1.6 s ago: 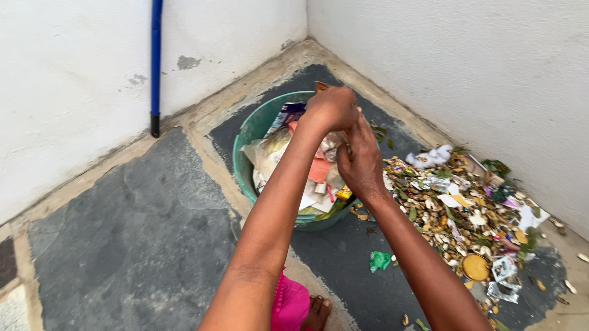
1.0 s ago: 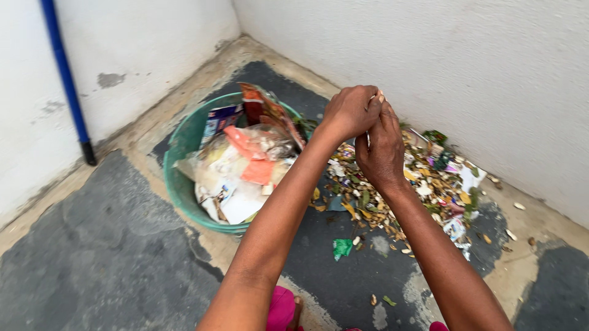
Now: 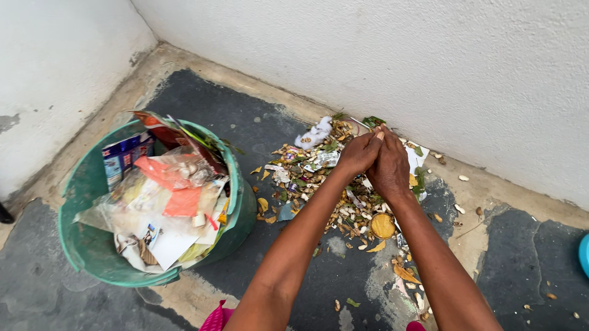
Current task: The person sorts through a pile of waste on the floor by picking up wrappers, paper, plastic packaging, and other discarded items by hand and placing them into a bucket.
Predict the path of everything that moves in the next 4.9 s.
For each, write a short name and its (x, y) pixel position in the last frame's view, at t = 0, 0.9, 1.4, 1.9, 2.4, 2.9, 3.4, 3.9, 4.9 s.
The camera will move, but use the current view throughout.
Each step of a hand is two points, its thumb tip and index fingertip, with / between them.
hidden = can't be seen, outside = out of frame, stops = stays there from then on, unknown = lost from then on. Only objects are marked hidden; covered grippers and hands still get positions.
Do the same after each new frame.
blue and white printed packet: hidden hidden hidden hidden (368, 176) (370, 177) (371, 169) (386, 166) (273, 127)
light purple wrapper: (395, 148) (395, 148) (395, 148) (386, 162) hidden hidden hidden hidden (343, 192)
left hand: (382, 134)/(380, 137) (376, 137)/(373, 127) (382, 147)/(377, 125) (376, 163)/(378, 152) (357, 182)/(365, 171) (346, 185)/(350, 175) (349, 183)/(358, 170) (357, 162)/(360, 160) (260, 125)/(264, 120)
right hand: (371, 156)/(378, 132) (396, 157)/(400, 142) (389, 156)/(399, 141) (393, 163)/(387, 155) (377, 182)/(367, 177) (388, 192)/(387, 174) (378, 191)/(377, 172) (402, 181)/(422, 159) (316, 128)/(348, 92)

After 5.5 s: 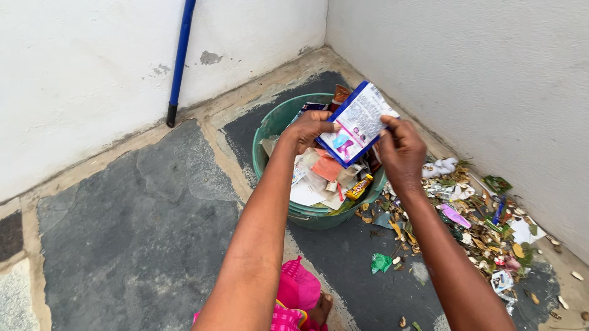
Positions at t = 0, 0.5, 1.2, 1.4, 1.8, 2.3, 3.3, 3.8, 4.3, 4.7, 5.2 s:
blue and white printed packet: (357, 123) (337, 151) (346, 161) (350, 158) (350, 164) (352, 164) (348, 159) stops
left hand: (339, 129)/(342, 124) (325, 144)/(321, 142) (330, 157)/(329, 157) (329, 156)/(330, 159) (331, 149)/(334, 144) (341, 181)/(352, 159) (347, 123)/(347, 124) (438, 117)/(436, 116) (483, 161)/(478, 161) (480, 181)/(475, 181) (467, 193)/(465, 189)
right hand: (385, 131)/(383, 122) (358, 150)/(354, 142) (355, 156)/(359, 134) (348, 170)/(347, 158) (341, 187)/(343, 168) (338, 190)/(345, 173) (360, 158)/(360, 147) (417, 155)/(423, 144) (469, 183)/(479, 171) (472, 199)/(479, 189) (492, 206)/(493, 196)

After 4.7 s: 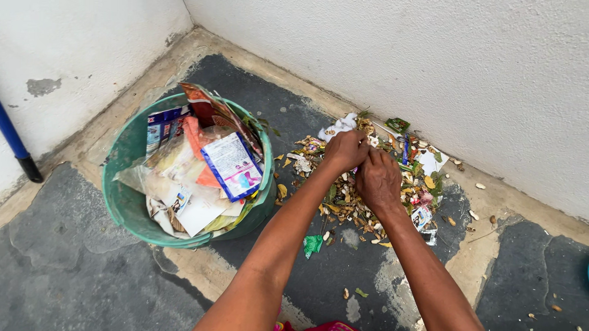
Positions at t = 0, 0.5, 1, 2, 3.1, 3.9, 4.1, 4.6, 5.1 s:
white cotton wad: (338, 127) (338, 127) (338, 127) (338, 127) (337, 123) (332, 137) (342, 135) (375, 129) (351, 121)
small dark green sachet: (398, 125) (398, 125) (398, 125) (398, 125) (380, 118) hidden hidden hidden hidden
left hand: (366, 143)/(363, 143) (365, 156)/(364, 151) (360, 163)/(360, 152) (349, 166)/(349, 156) (335, 141)/(334, 133) (331, 145)/(325, 130) (337, 143)/(336, 137) (369, 134)/(368, 122) (344, 130)/(350, 112)
right hand: (361, 165)/(365, 154) (391, 161)/(389, 150) (406, 159)/(410, 141) (420, 156)/(425, 153) (382, 136)/(383, 127) (340, 144)/(338, 139) (347, 140)/(346, 134) (373, 142)/(387, 117) (350, 136)/(352, 114)

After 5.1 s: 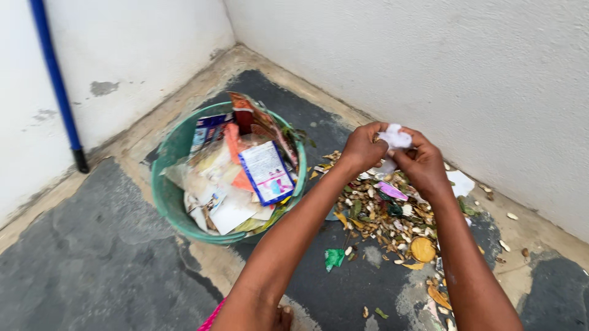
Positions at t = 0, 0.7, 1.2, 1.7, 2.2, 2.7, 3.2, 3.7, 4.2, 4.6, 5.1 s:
white cotton wad: (394, 139) (267, 135) (231, 165) (228, 165) (233, 180) stops
light purple wrapper: (392, 191) (392, 191) (392, 191) (392, 191) (392, 191) (392, 191) (392, 191) (392, 191) (384, 186) (383, 195) (403, 176)
left hand: (386, 146)/(392, 130) (265, 139)/(272, 129) (239, 165)/(242, 164) (222, 181)/(221, 173) (238, 151)/(238, 148) (281, 103)/(280, 106) (386, 121)/(381, 110) (384, 162)/(378, 152) (380, 186)/(377, 175) (375, 196)/(379, 182) (391, 182)/(383, 167)
right hand: (391, 152)/(395, 133) (269, 146)/(271, 123) (233, 189)/(225, 163) (236, 215)/(231, 188) (244, 175)/(243, 171) (281, 131)/(274, 127) (383, 125)/(375, 123) (401, 173)/(397, 168) (385, 201)/(390, 184) (391, 209)/(388, 194) (403, 188)/(402, 183)

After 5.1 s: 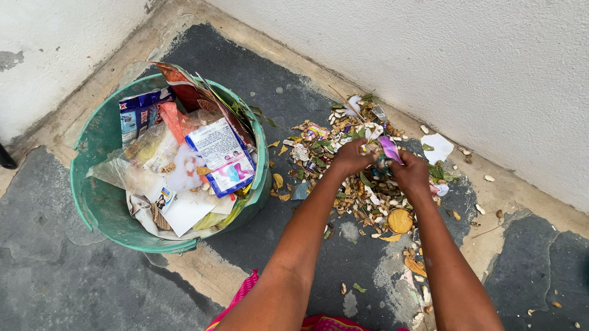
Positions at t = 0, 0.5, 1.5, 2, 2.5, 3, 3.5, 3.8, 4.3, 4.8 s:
beige paper scrap: hidden hidden (375, 148) (387, 142) (384, 149) (346, 139) (252, 117) (185, 131) (177, 160) (173, 184)
light purple wrapper: (389, 149) (354, 167) stops
left hand: (376, 157)/(366, 140) (342, 156)/(340, 147) (367, 155)/(365, 146) (373, 138)/(372, 131) (380, 138)/(381, 136) (350, 140)/(352, 126) (267, 105)/(271, 98) (204, 112)/(209, 106) (191, 150)/(195, 145) (190, 179)/(192, 177)
right hand: (390, 163)/(389, 158) (382, 156)/(380, 147) (386, 149)/(384, 142) (406, 149)/(403, 136) (387, 165)/(388, 139) (349, 154)/(348, 139) (262, 125)/(262, 120) (201, 140)/(196, 116) (188, 168)/(184, 144) (179, 194)/(174, 183)

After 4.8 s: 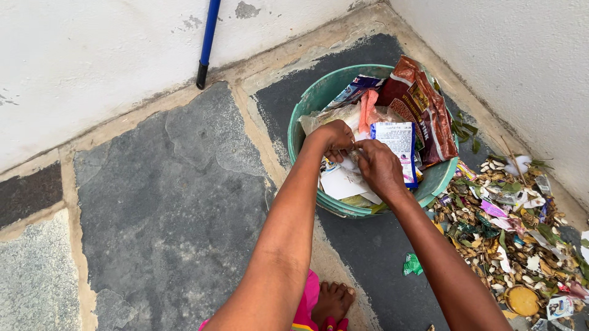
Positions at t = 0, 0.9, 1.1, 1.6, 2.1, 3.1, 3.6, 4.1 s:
beige paper scrap: (353, 147) hidden hidden hidden hidden (324, 174) stops
left hand: (350, 148)/(351, 148) (351, 151)/(358, 139) (351, 147)/(366, 117) (348, 173)/(366, 126) (381, 120)/(378, 104) (564, 177)/(562, 158) (520, 184)/(515, 174) (502, 186)/(497, 175)
right hand: (359, 157)/(357, 146) (353, 178)/(348, 175) (372, 165)/(367, 158) (363, 175)/(372, 151) (390, 140)/(391, 119) outside (585, 196)/(568, 189) (573, 203)/(564, 195)

